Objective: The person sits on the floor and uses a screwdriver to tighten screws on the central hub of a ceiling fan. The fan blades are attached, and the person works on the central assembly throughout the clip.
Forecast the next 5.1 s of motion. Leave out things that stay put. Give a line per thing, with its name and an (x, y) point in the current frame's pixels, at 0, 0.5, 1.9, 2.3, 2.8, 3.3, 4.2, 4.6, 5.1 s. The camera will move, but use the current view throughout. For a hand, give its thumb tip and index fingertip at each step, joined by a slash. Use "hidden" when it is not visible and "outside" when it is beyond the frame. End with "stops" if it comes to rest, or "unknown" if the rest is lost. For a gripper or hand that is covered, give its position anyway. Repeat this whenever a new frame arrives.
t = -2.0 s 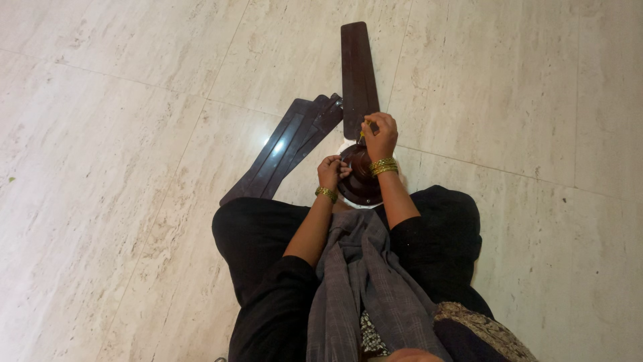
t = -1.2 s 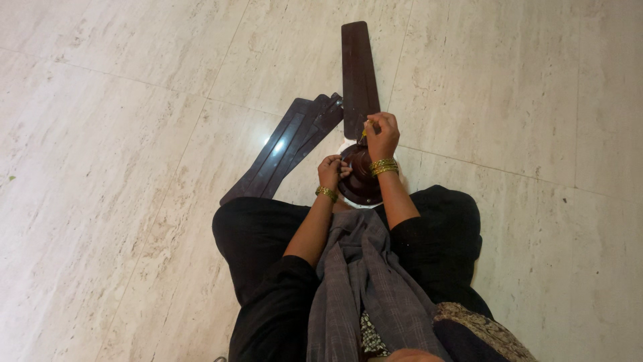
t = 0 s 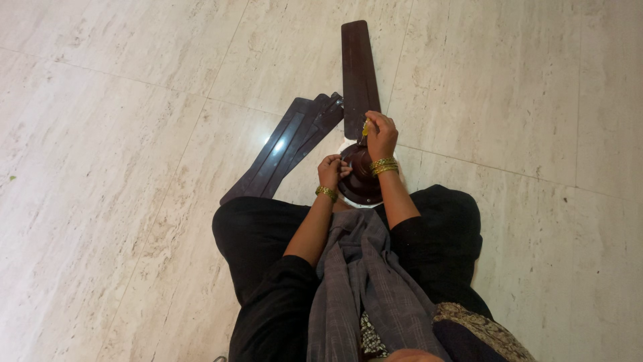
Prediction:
left hand: (337, 158)/(341, 155) (338, 158)/(341, 155) (339, 158)/(342, 155) (340, 158)/(343, 155) (339, 158)/(342, 154) (339, 156)/(342, 153) (359, 146)/(361, 138) stops

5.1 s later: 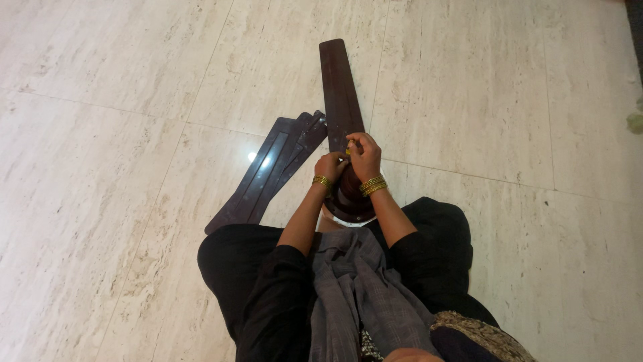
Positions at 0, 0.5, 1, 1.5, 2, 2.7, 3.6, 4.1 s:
left hand: (347, 162)/(345, 159) (336, 153)/(332, 155) (298, 187)/(298, 186) (309, 196)/(309, 195) (309, 200)/(310, 194) (310, 202)/(308, 190) (312, 203)/(309, 189) (305, 231)/(321, 217)

